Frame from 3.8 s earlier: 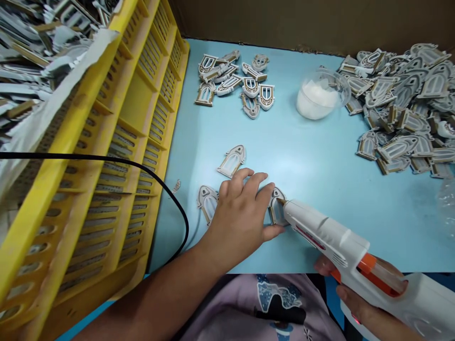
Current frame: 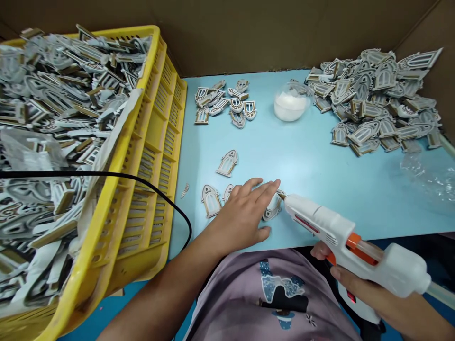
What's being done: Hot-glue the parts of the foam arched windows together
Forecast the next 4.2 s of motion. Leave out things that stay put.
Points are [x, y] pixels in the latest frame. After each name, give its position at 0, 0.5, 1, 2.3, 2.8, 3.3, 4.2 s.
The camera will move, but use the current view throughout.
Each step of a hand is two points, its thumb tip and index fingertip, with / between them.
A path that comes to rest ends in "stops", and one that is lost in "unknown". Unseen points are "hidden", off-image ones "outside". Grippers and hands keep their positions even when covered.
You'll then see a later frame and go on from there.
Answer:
white hot glue gun: [355, 254] [349, 251] [348, 248] [340, 256] [378, 253] [414, 250] [417, 195]
foam arched window: [272, 206] [273, 208] [273, 208] [272, 208] [273, 207] [276, 184] [276, 179]
left hand: [268, 226]/[280, 185] [278, 235]/[266, 184] [277, 231]/[266, 193] [276, 228]/[266, 193] [277, 227]/[266, 193] [282, 201]/[266, 166] [348, 268]/[328, 267]
right hand: [330, 259]/[320, 253] [325, 258]/[316, 253] [317, 262]/[318, 255] [312, 258]/[314, 258] unknown

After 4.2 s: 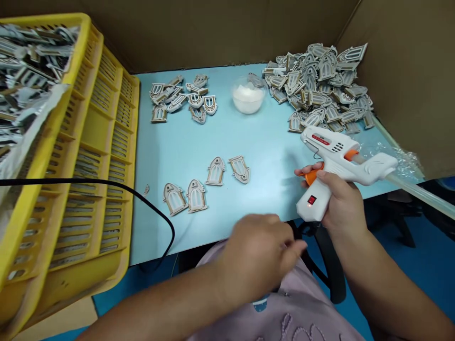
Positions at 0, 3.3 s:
left hand: [295, 235]/[281, 237] [189, 291]/[208, 276]
right hand: [316, 171]/[317, 168] [313, 192]/[312, 179]

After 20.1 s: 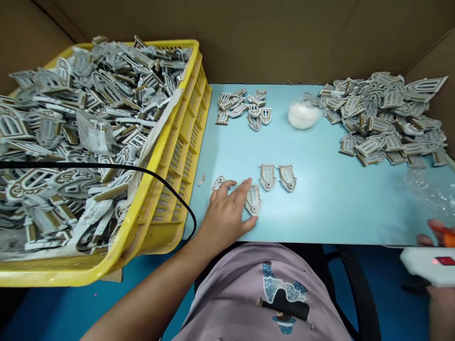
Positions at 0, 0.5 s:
foam arched window: [252, 200] [252, 166]
left hand: [253, 213]/[253, 180] [234, 202]/[228, 183]

